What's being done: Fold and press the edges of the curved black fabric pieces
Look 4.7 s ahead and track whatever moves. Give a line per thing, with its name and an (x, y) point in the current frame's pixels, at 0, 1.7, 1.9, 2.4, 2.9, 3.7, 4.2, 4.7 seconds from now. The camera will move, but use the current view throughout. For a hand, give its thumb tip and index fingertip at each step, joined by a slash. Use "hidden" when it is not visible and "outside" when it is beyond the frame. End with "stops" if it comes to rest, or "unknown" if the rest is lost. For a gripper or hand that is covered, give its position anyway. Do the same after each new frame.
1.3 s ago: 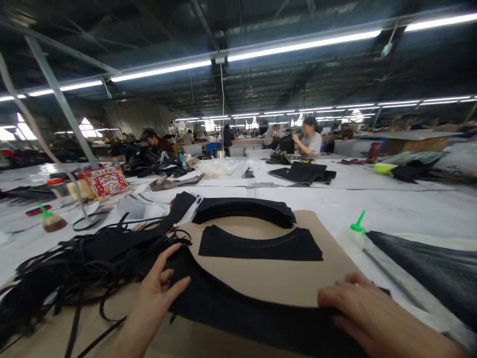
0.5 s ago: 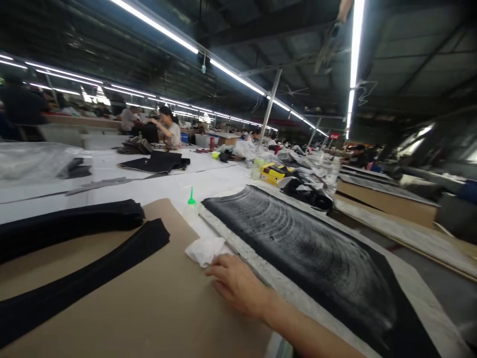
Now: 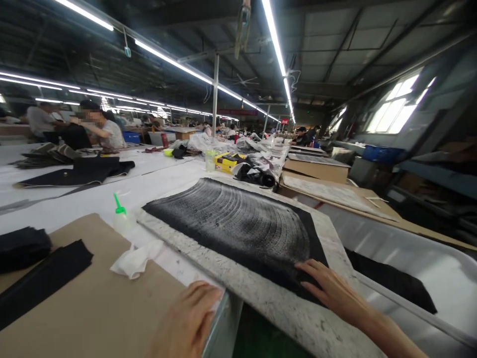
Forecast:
curved black fabric piece: (391, 280) hidden (346, 171) (261, 187) hidden hidden hidden hidden
left hand: (205, 310)/(221, 299) (306, 294)/(301, 280) (305, 293)/(301, 282) (227, 203)/(194, 184) unknown

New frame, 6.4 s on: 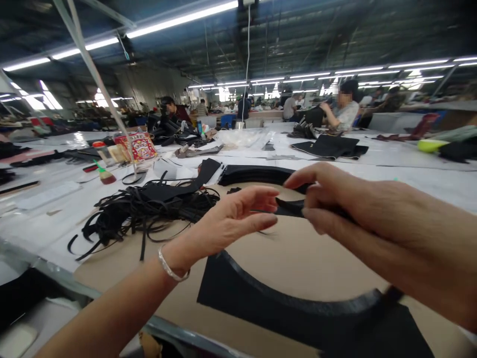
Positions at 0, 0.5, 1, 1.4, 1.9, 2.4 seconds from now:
thin black strip: (292, 208) (290, 263) (307, 303) (319, 333) (303, 303) (303, 302)
left hand: (275, 214)/(282, 197) (232, 230)/(231, 239) outside (291, 326)/(283, 330) (278, 299)/(280, 302) (278, 297)/(278, 302)

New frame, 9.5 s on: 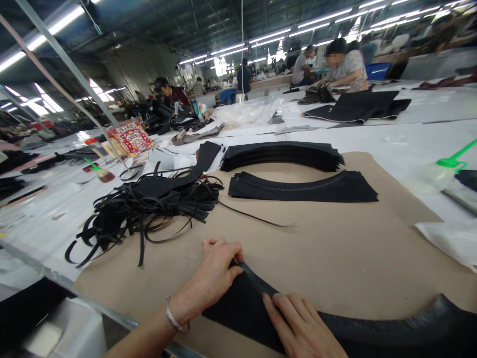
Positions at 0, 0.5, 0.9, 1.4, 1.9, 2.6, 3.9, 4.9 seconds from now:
curved black fabric piece: (328, 336) (328, 331) (316, 325) (307, 320) (306, 319) (307, 321) (295, 316) (291, 310)
left hand: (238, 267)/(242, 266) (240, 266)/(241, 261) (237, 264)/(236, 253) (219, 275)/(234, 268) (220, 277)/(236, 265) (231, 260)/(235, 260) (211, 265)/(230, 265) (209, 271)/(227, 264)

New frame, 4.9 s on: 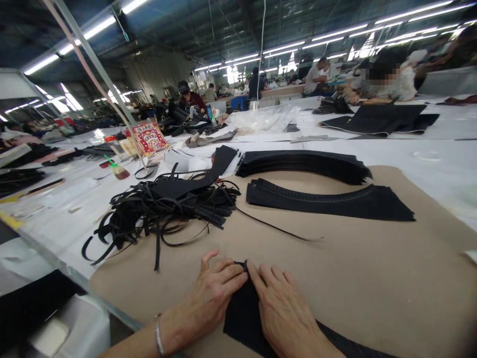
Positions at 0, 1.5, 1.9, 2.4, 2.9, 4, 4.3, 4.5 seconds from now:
curved black fabric piece: (332, 341) outside outside outside outside outside outside outside
left hand: (232, 283)/(252, 278) (264, 292)/(283, 301) (269, 311)/(292, 307) (272, 320)/(296, 317) (274, 331)/(311, 330) outside outside outside
right hand: (269, 291)/(248, 263) (297, 316)/(286, 312) (303, 325)/(293, 327) (327, 342)/(312, 348) outside outside outside outside

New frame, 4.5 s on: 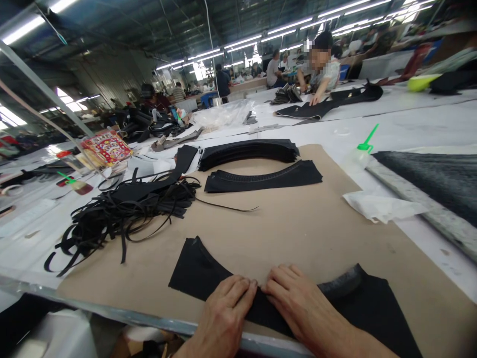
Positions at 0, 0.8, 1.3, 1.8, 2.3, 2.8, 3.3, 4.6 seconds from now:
curved black fabric piece: (267, 309) (284, 318) (261, 315) (275, 326) (285, 334) (292, 338) (297, 343) (268, 319)
left hand: (243, 302)/(259, 285) (259, 315)/(276, 295) (237, 298)/(257, 290) (245, 317)/(266, 298) (269, 326)/(287, 307) (281, 318)/(291, 301) (288, 322)/(309, 319) (313, 349)/(323, 327)
right hand: (271, 294)/(265, 301) (295, 305)/(287, 311) (269, 300)/(261, 303) (291, 311)/(283, 319) (300, 317)/(294, 324) (314, 326)/(305, 314) (321, 324)/(317, 327) (371, 346)/(354, 345)

